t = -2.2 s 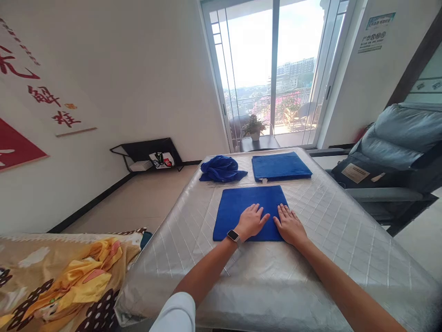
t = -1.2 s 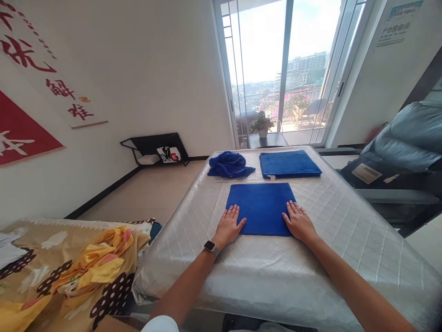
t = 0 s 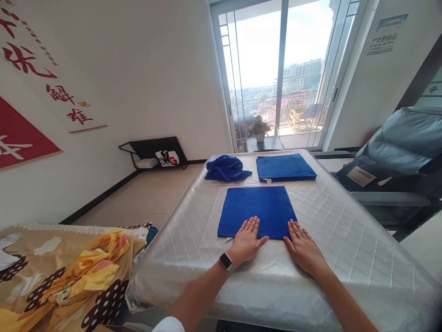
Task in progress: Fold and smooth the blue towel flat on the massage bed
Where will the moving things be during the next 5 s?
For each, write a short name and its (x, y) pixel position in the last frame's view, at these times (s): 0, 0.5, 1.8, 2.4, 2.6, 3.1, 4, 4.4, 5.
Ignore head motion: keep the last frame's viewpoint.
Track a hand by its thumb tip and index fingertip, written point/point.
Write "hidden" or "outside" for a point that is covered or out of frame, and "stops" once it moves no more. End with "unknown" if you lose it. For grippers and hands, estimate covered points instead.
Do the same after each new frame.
left hand: (266, 238)/(260, 220) (238, 235)/(230, 220) (283, 211)/(277, 201) (241, 205)/(232, 198) (242, 205)/(233, 198) (242, 205)/(233, 199) (285, 203)/(279, 194) (250, 197)/(242, 192) (242, 197)/(233, 192)
right hand: (286, 238)/(288, 223) (286, 237)/(288, 223) (281, 211)/(283, 202) (280, 211)/(283, 202) (279, 210)/(282, 201) (276, 199)/(279, 192) stops

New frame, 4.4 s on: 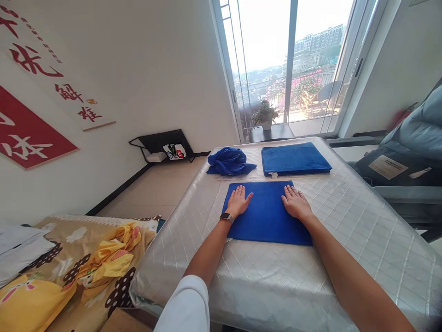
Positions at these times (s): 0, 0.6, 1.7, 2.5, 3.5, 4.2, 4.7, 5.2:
left hand: (253, 194)/(245, 187) (244, 193)/(236, 187) (245, 193)/(241, 186) (277, 187)/(272, 182) (244, 187)/(239, 182) (281, 189)/(280, 182) (254, 186)/(248, 181) (238, 191)/(231, 186)

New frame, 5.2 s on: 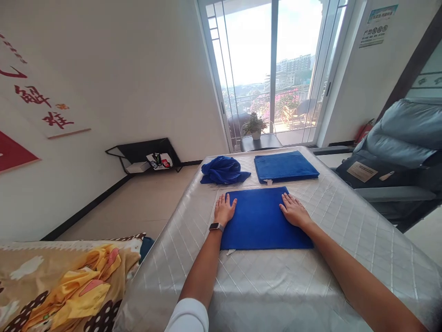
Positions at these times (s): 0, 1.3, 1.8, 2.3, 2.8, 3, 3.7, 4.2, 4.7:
left hand: (236, 200)/(227, 195) (270, 196)/(262, 190) (264, 195)/(256, 190) (242, 198)/(233, 192) (240, 197)/(232, 192) (251, 193)/(244, 188) (242, 213)/(235, 204) (236, 217)/(227, 207) (281, 221)/(273, 208)
right hand: (280, 206)/(282, 196) (277, 196)/(279, 188) (277, 196)/(279, 188) (277, 196)/(279, 188) (279, 207)/(282, 198) (279, 207)/(281, 197) (279, 207)/(282, 197) (283, 217)/(285, 205) (284, 224)/(287, 210)

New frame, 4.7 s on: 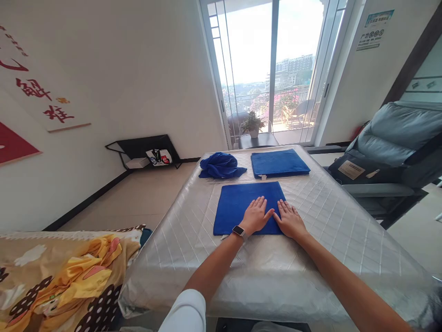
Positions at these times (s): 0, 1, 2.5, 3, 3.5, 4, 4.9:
left hand: (271, 211)/(265, 200) (237, 229)/(229, 214) (228, 241)/(228, 230) (227, 240)/(229, 235) (283, 216)/(280, 204) (239, 210)/(232, 201) (234, 211)/(225, 202)
right hand: (275, 214)/(278, 203) (277, 224)/(279, 211) (279, 235)/(282, 220) (272, 210)/(275, 200) (275, 212)/(275, 202) (273, 211)/(276, 201) (270, 199)/(274, 191)

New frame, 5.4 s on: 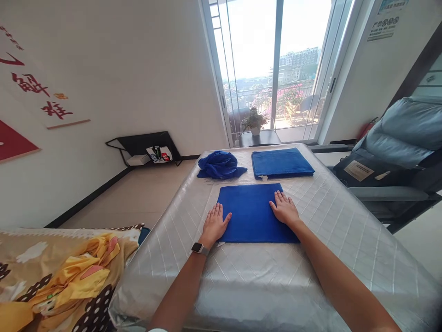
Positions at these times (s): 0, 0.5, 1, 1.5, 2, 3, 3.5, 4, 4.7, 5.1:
left hand: (230, 215)/(222, 205) (283, 205)/(277, 196) (242, 203)/(234, 195) unknown
right hand: (270, 202)/(275, 193) (275, 206)/(274, 195) (271, 203)/(275, 194) (272, 203)/(276, 194) (269, 193)/(273, 185) (274, 195)/(273, 186) unknown

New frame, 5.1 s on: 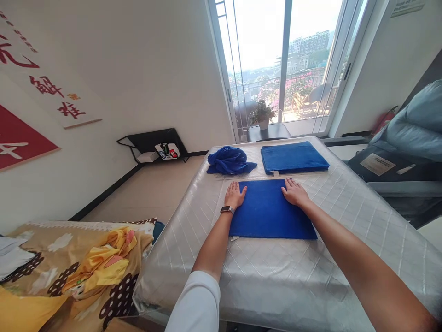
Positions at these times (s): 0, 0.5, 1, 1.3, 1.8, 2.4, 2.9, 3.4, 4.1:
left hand: (246, 187)/(238, 182) (246, 187)/(237, 182) (291, 185)/(286, 179) (275, 186)/(269, 180) (246, 185)/(237, 181) (250, 183)/(241, 179) (276, 195)/(269, 187) (248, 199)/(238, 192) (296, 211)/(290, 198)
right hand: (282, 187)/(286, 179) (280, 186)/(285, 178) (283, 188)/(284, 179) (282, 185)/(285, 178) (281, 185)/(285, 177) (282, 193)/(287, 184) (283, 193)/(286, 184) (286, 198)/(289, 188) (289, 211)/(291, 199)

